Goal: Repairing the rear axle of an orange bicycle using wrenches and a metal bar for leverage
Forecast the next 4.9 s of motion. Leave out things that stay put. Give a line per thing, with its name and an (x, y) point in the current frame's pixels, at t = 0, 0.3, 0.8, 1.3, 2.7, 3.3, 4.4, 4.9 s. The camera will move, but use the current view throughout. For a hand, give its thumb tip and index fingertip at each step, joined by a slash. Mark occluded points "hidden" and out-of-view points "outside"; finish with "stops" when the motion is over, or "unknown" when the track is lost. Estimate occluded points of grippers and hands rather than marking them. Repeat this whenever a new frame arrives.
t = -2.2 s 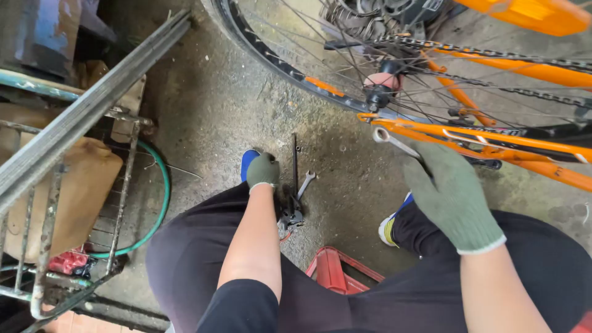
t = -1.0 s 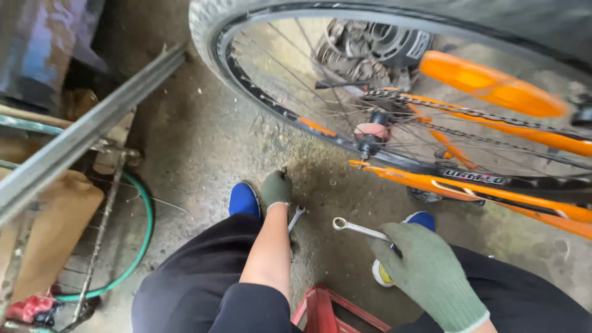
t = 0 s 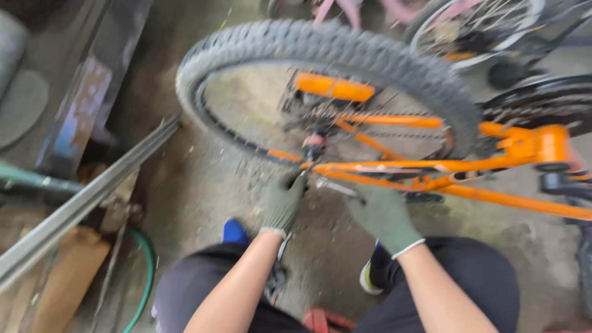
silver combination wrench: (340, 189) (333, 191) (329, 191) (330, 188) (334, 182) (327, 177) (334, 189) (335, 205)
left hand: (303, 177)/(304, 173) (307, 176)/(311, 174) (308, 177)/(309, 172) (306, 179)/(307, 172) (309, 168)/(307, 172) (308, 165)/(305, 169) (310, 163)/(303, 164) (311, 163)/(298, 151)
right hand: (345, 193)/(348, 189) (342, 197)/(353, 203) (337, 196)/(341, 199) (334, 192)/(337, 194) (353, 185)/(349, 172) (337, 187)/(338, 178) (342, 189)/(350, 190) (342, 207)/(352, 209)

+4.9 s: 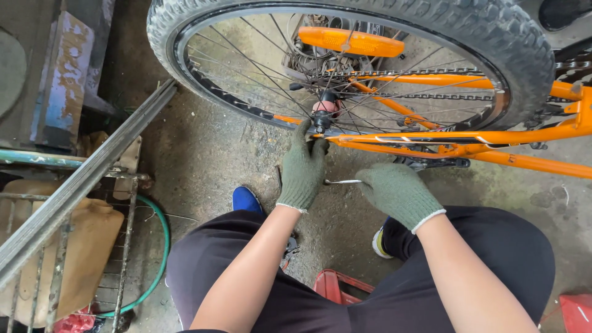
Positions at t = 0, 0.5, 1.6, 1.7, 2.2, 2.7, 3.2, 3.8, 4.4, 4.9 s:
silver combination wrench: (348, 181) (345, 187) (354, 168) (367, 159) (372, 142) (339, 163) (372, 149) (426, 192) (422, 196) (429, 228)
small metal axle nut: hidden hidden (313, 147) (319, 150) (333, 158) (331, 156) (329, 154) (335, 174) (336, 175) (347, 196)
left hand: (320, 137)/(306, 121) (322, 140)/(311, 127) (317, 151)/(314, 135) (323, 156)/(316, 141) (337, 159)/(332, 145) (328, 154)/(328, 152) (322, 139)/(329, 155) (328, 176)/(333, 168) (328, 176)/(335, 171) (343, 209)/(340, 182)
right hand: (356, 184)/(367, 186) (355, 188)/(362, 190) (341, 167)/(344, 159) (341, 159)/(339, 151) (336, 155)/(333, 146) (333, 156)/(343, 168) (331, 158)/(335, 147) (355, 167)/(354, 153) (350, 184)/(346, 172) (352, 199)/(350, 186)

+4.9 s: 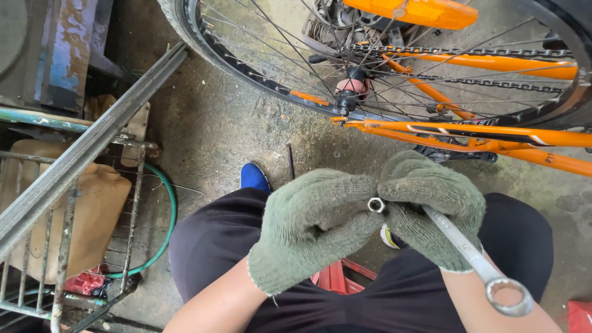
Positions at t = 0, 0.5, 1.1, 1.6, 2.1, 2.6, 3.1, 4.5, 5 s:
silver combination wrench: (470, 252) (432, 260) (350, 203) (384, 155) (417, 147) (444, 139) outside (588, 144) (585, 145)
small metal axle nut: (376, 204) (369, 196) hidden hidden (338, 131) (342, 128) hidden (341, 129) (339, 129)
left hand: (372, 222)/(372, 192) (367, 212)/(366, 169) (350, 168)/(348, 156) (338, 144)/(328, 137) (344, 136)/(328, 130) (348, 129)/(335, 125) (341, 133)/(340, 126) stops
right hand: (379, 206)/(378, 190) (362, 189)/(358, 178) (346, 169)/(341, 159) (383, 144)/(383, 133) (408, 132)/(418, 118) (442, 111)/(457, 92) outside outside outside

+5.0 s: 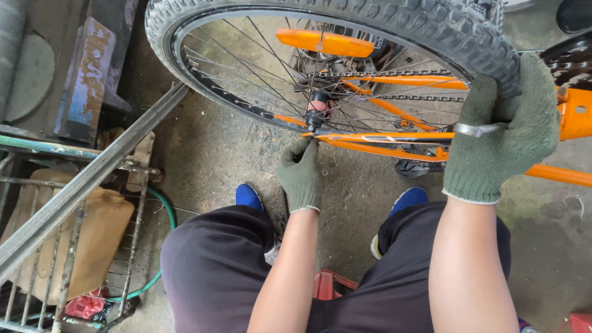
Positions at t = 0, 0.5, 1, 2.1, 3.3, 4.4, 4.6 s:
left hand: (314, 140)/(312, 140) (307, 139)/(310, 138) (298, 141)/(302, 140) (302, 138)/(307, 141) (306, 136)/(300, 134) (305, 134)/(287, 128) (288, 134)/(290, 132)

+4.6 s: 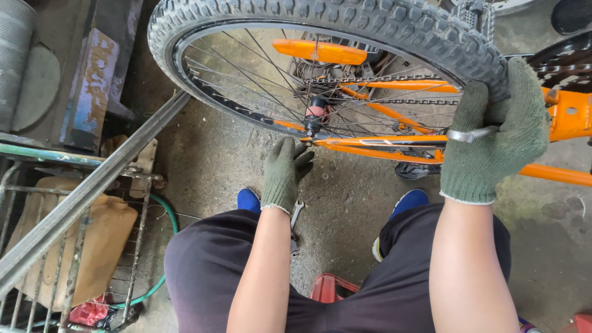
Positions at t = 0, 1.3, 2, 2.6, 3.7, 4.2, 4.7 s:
left hand: (286, 138)/(288, 136) (306, 140)/(307, 137) (307, 138)/(297, 137) (303, 144)/(290, 134) (312, 145)/(305, 140) (316, 149)/(302, 148) (306, 146)/(310, 151)

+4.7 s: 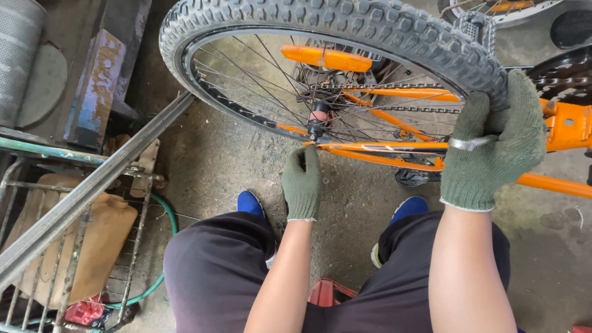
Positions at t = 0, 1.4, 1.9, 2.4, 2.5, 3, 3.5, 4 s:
silver combination wrench: (473, 143) (472, 143) (473, 143) (473, 143) (473, 143) (335, 206) (298, 218) (298, 207)
small metal axle nut: hidden hidden (312, 149) (306, 153) (304, 153) (297, 157) (294, 171) (291, 184)
left hand: (310, 149)/(313, 154) (314, 148)/(310, 152) (304, 149)/(313, 152) (314, 146)/(313, 152) (306, 146)/(311, 151) (294, 155)/(294, 157) (289, 187)/(290, 187) (273, 179)/(277, 186)
right hand: (484, 95)/(518, 77) (486, 96)/(519, 78) (485, 94)/(518, 77) (487, 96)/(519, 77) (487, 94)/(520, 76) (326, 147)/(338, 132) (290, 199)/(289, 188) (296, 198)/(292, 180)

